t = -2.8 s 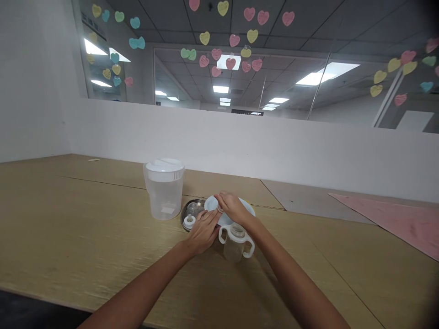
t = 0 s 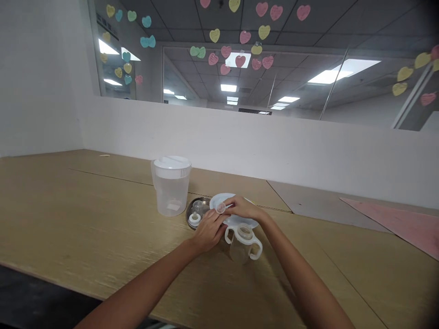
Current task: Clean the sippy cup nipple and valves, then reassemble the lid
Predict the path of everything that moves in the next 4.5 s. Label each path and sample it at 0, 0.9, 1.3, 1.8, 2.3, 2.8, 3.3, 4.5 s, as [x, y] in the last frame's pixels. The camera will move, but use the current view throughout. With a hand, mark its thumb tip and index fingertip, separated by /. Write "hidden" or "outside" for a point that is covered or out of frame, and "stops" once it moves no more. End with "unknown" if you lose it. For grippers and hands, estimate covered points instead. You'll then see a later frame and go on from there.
clear nipple with weighted straw: [222, 208] [226, 208] [236, 189] [237, 206] [246, 229] [246, 229] [246, 229] hidden
white lid ring: [195, 219] hidden hidden [200, 211] [219, 211] [228, 208] [229, 210] [243, 218]
left hand: [226, 225]/[231, 217] [209, 207]/[213, 203] [198, 217]/[206, 208] [200, 210]/[204, 198] [213, 215]/[223, 210] [218, 217]/[226, 214] [223, 212]/[223, 221] [231, 225]/[227, 235]
right hand: [224, 212]/[222, 214] [225, 204]/[225, 209] [237, 193]/[230, 195] [238, 214]/[234, 217] [240, 216]/[229, 210] [227, 222]/[217, 207] [228, 224]/[219, 210] [248, 232]/[234, 219]

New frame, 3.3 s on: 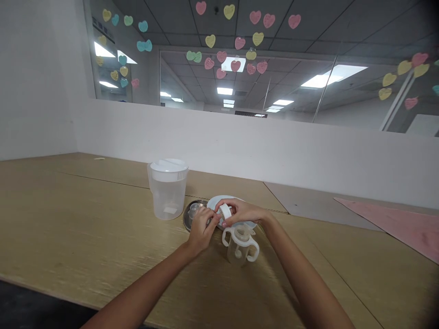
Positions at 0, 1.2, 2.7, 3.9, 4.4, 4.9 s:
white lid ring: [226, 212] [239, 219] [239, 228] [236, 226] [239, 233] [238, 234]
left hand: [219, 214]/[220, 223] [228, 227]/[224, 237] [243, 249]/[233, 220] [242, 247]/[235, 230] [228, 229]/[227, 216] [199, 214]/[200, 206]
right hand: [224, 226]/[215, 212] [245, 234]/[231, 221] [240, 227]/[241, 221] [234, 232]/[231, 217] [232, 232]/[232, 219] [230, 233]/[233, 219]

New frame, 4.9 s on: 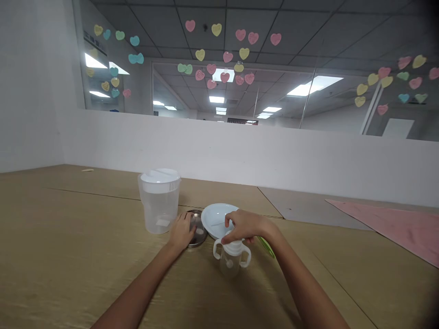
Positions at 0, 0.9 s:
clear dome cap: [193, 225] [215, 220]
left hand: [193, 225]/[194, 216] [212, 228]/[205, 217]
right hand: [225, 245]/[228, 229] [211, 241]/[203, 212]

